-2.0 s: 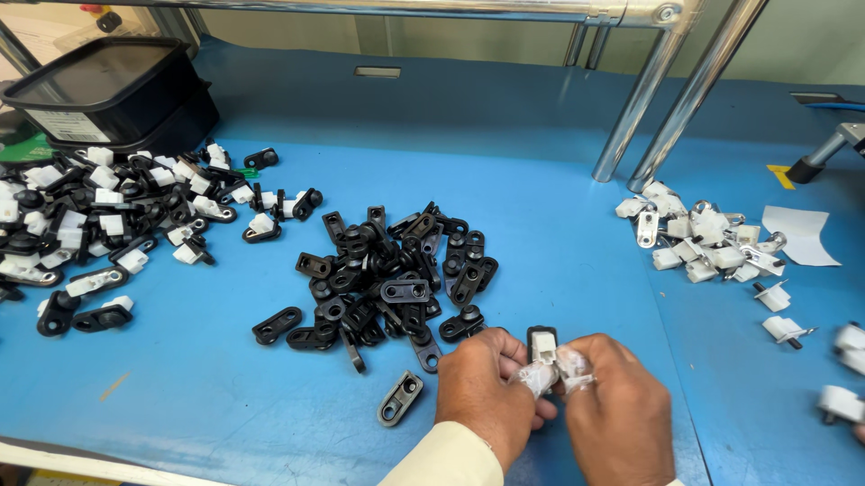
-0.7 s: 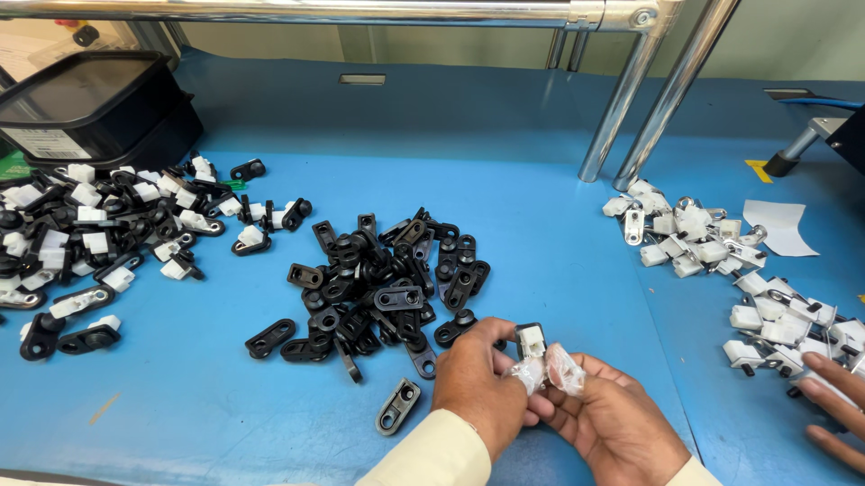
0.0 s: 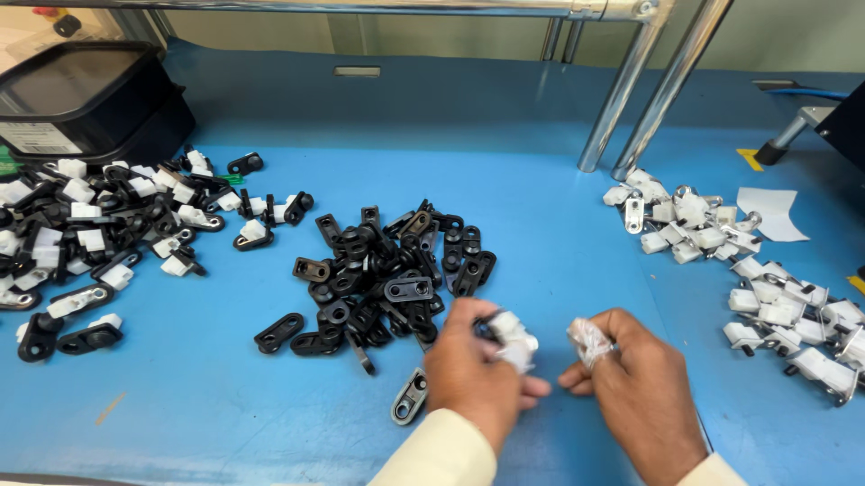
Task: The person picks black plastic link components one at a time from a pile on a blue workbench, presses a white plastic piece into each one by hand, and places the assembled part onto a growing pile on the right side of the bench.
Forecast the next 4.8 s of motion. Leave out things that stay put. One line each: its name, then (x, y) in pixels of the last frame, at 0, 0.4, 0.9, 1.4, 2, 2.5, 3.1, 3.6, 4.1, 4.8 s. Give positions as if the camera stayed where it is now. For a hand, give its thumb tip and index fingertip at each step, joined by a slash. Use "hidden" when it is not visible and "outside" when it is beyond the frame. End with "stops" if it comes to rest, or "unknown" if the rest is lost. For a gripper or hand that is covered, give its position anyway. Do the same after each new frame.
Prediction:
black link with white plastic insert: (504, 328) (527, 339) (548, 357) (554, 354) (549, 362) (546, 374) (554, 372) (559, 379) (551, 385) (549, 370)
left hand: (514, 340)/(494, 313) (524, 363)/(518, 330) (535, 353)/(545, 354) (535, 381)/(541, 351) (536, 386)/(535, 362) (534, 393)/(537, 369) (544, 396)/(559, 368) (549, 396)/(551, 380) (568, 410)/(543, 382) (548, 396)/(553, 362)
right hand: (584, 331)/(578, 342) (568, 349)/(556, 352) (594, 341)/(574, 350) (587, 360)/(570, 364) (578, 358)/(563, 370) (572, 373)/(561, 374) (586, 352)/(571, 378) (585, 352)/(577, 385) (573, 379)/(571, 395) (584, 388)/(576, 380)

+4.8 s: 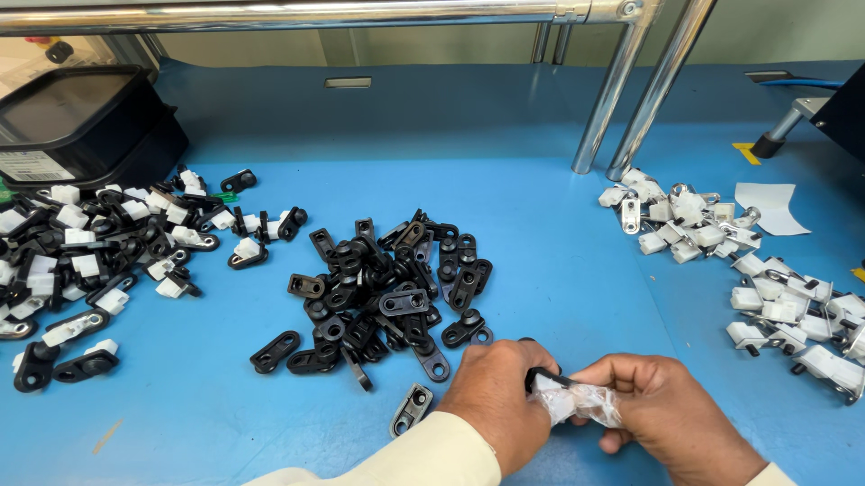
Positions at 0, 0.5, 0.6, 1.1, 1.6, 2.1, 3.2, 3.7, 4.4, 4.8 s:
black link with white plastic insert: (549, 381) (552, 377) (551, 374) (548, 358) (551, 356) (552, 357) (548, 348) (550, 343) (546, 335) (379, 281)
left hand: (547, 411)/(552, 374) (553, 402)/(538, 377) (561, 392)/(540, 377) (533, 385)/(536, 359) (545, 379)/(539, 366) (551, 367)/(542, 365) (533, 369)/(532, 352) (523, 368)/(540, 355) (547, 367)/(536, 323) (361, 321)/(354, 286)
right hand: (586, 398)/(578, 389) (599, 378)/(584, 364) (605, 384)/(586, 358) (592, 376)/(580, 353) (599, 341)/(574, 357) (581, 344)/(571, 349) (579, 360)/(572, 342) (585, 350)/(570, 336) (583, 330)/(565, 328) (552, 335)/(539, 336)

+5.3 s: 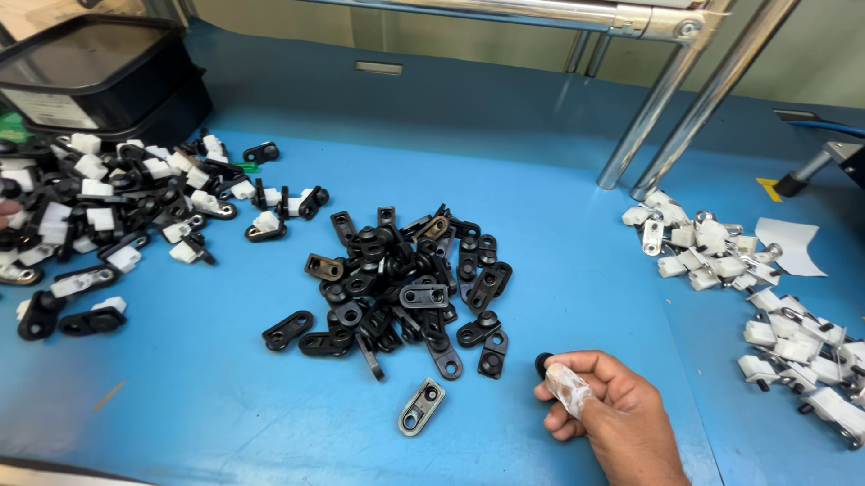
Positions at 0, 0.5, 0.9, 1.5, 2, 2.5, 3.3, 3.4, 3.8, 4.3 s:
black plastic link: (546, 366) (546, 366) (546, 366) (595, 384) (582, 417) (575, 406) (561, 414) (565, 410) (604, 422) (592, 421)
white plastic piece with metal plate: (757, 369) (757, 369) (757, 369) (757, 369) (759, 372) (725, 380) (629, 379) (628, 377) (615, 390) (599, 401)
left hand: (128, 248)/(120, 220) (304, 321)/(302, 294) (295, 258)/(302, 224) (574, 379)/(579, 353) (574, 419)/(562, 408) (568, 415)/(551, 408) (559, 391)/(547, 386) (562, 390)/(548, 388) (583, 390)/(573, 388) (576, 391)/(575, 387)
right hand: (560, 376)/(549, 368) (555, 373)/(547, 369) (609, 382)/(607, 352) (606, 415)/(595, 368) (773, 388)/(745, 351) (731, 401)/(712, 352) (633, 397)/(637, 361) (634, 390)/(639, 357) (629, 411)/(632, 378) (614, 423)/(611, 376)

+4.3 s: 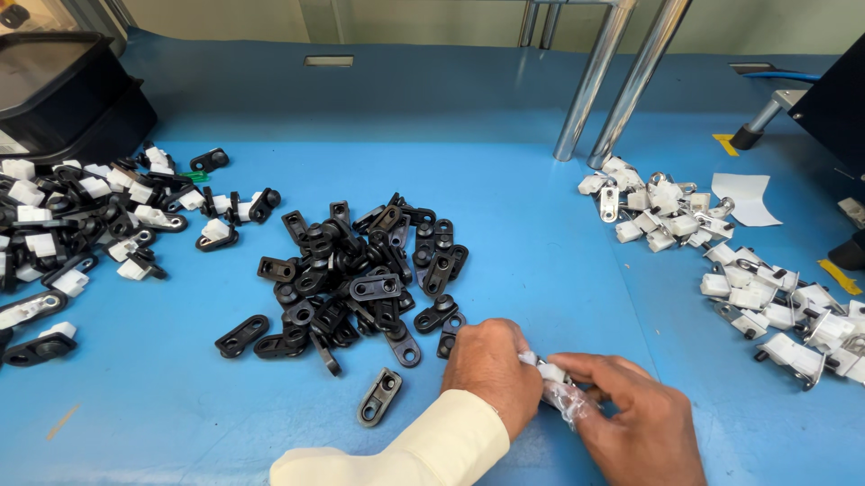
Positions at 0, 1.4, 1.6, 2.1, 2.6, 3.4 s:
black plastic link: (546, 392) hidden hidden (546, 372) (538, 372) (506, 348)
white plastic piece with metal plate: (550, 371) (555, 356) (556, 357) (555, 358) (550, 362) (515, 344)
left hand: (524, 365)/(524, 360) (538, 382)/(526, 371) (537, 379)/(524, 373) (527, 379)/(524, 367) (536, 398)/(530, 390) (506, 377)/(504, 325)
right hand: (565, 391)/(560, 345) (570, 365)/(562, 342) (567, 365)/(559, 341) (566, 350)/(555, 341) (566, 348)/(556, 353) (565, 336)/(553, 354)

